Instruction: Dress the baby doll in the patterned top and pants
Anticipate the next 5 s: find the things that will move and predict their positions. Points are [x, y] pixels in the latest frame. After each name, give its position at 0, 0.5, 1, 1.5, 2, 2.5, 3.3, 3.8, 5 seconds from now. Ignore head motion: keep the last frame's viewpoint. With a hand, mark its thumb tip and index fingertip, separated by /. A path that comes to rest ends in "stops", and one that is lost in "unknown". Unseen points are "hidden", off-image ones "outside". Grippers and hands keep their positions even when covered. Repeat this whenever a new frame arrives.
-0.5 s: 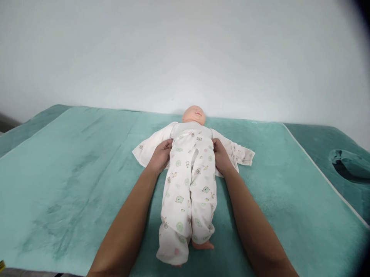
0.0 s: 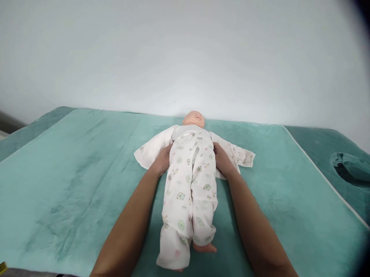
white patterned baby pants: [190, 185] [186, 183] [187, 178] [186, 182] [187, 177] [186, 185] [188, 275] [189, 262] outside
left hand: [183, 154]/[183, 150] [179, 147]/[179, 147] [172, 141]/[174, 139] [177, 140]/[177, 143] [176, 136]/[175, 137] [170, 157]/[172, 154] [164, 191]/[170, 183] [166, 190]/[170, 187] [165, 173]/[166, 166]
right hand: [207, 155]/[204, 148] [206, 152]/[202, 152] [213, 144]/[211, 143] [208, 141]/[209, 143] [209, 138]/[211, 140] [208, 182]/[209, 181] outside outside unknown

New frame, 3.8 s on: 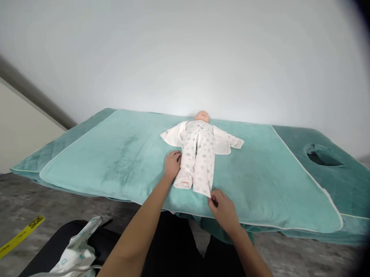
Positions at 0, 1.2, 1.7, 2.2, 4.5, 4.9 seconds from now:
white patterned baby pants: [197, 154] [207, 159] stops
left hand: [181, 156]/[184, 156] [180, 149]/[180, 145] [179, 149]/[180, 146] [178, 149]/[179, 147] [188, 153]/[188, 155] [188, 157]/[188, 156]

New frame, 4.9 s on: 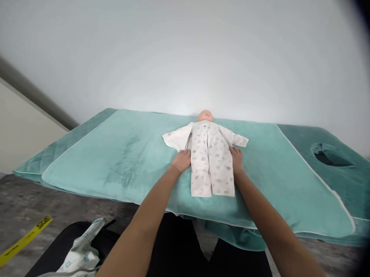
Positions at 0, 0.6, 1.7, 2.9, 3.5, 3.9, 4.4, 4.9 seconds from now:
left hand: [190, 158]/[191, 157] [174, 146]/[172, 143] [175, 146]/[174, 141] [212, 132]/[210, 137] [204, 122]/[205, 123] [203, 120]/[204, 122] [206, 118]/[207, 120] [206, 118]/[206, 120]
right hand: [227, 155]/[223, 154] [233, 152]/[236, 151] [225, 139]/[225, 138] [216, 129]/[215, 123] [206, 123]/[210, 127] [211, 118]/[210, 122] [209, 120]/[208, 122] [209, 121]/[208, 121]

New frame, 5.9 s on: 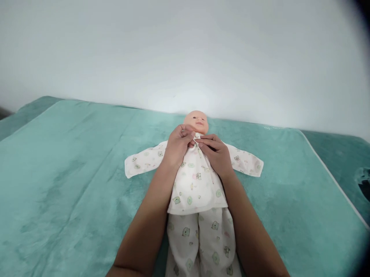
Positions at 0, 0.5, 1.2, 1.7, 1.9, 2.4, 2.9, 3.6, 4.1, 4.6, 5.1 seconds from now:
left hand: [197, 134]/[192, 132] [198, 135]/[196, 132] [195, 137]/[194, 134] [197, 138]/[196, 133] [199, 140]/[198, 131] [193, 140]/[196, 131] [190, 139]/[196, 140] [196, 138]/[197, 140] [197, 136]/[194, 142] [194, 138]/[197, 138] [199, 155]/[202, 154]
right hand: [202, 144]/[196, 141] [202, 143]/[199, 137] [204, 143]/[202, 139] [204, 143]/[202, 140] [204, 143]/[203, 141] [204, 143]/[203, 141] [205, 143]/[200, 141] [204, 142]/[202, 143] [202, 141]/[196, 138] [200, 149]/[202, 136] [207, 155]/[206, 157]

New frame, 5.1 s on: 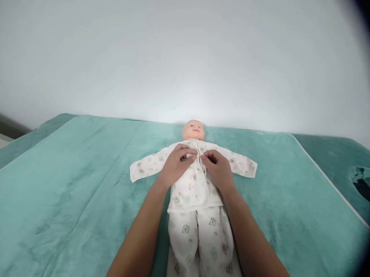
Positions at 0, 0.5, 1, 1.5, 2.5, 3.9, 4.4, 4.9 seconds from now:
left hand: [196, 156]/[198, 156] [197, 157]/[198, 157] [198, 155]/[199, 156] [196, 153]/[198, 155] [194, 155]/[198, 157] [186, 154]/[197, 153] [189, 169]/[194, 171] [199, 174]/[198, 177]
right hand: [203, 156]/[202, 159] [201, 157]/[200, 156] [203, 156]/[201, 155] [198, 160]/[199, 154] [201, 156]/[200, 157] [199, 157]/[204, 164] [200, 177]/[209, 188] [202, 176]/[205, 181]

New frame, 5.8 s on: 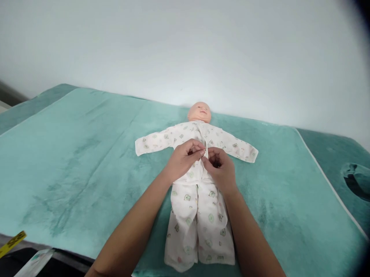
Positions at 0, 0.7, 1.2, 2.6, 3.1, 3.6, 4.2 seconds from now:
left hand: [204, 151]/[205, 151] [208, 156]/[204, 151] [204, 156]/[201, 151] [193, 149]/[204, 143] [164, 150]/[162, 137] [142, 155]/[138, 152] [136, 151]/[135, 147]
right hand: [204, 158]/[205, 152] [203, 162]/[202, 148] [201, 163]/[204, 145] [209, 154]/[206, 150] [219, 150]/[218, 139] [253, 155]/[255, 157] [259, 151]/[256, 153]

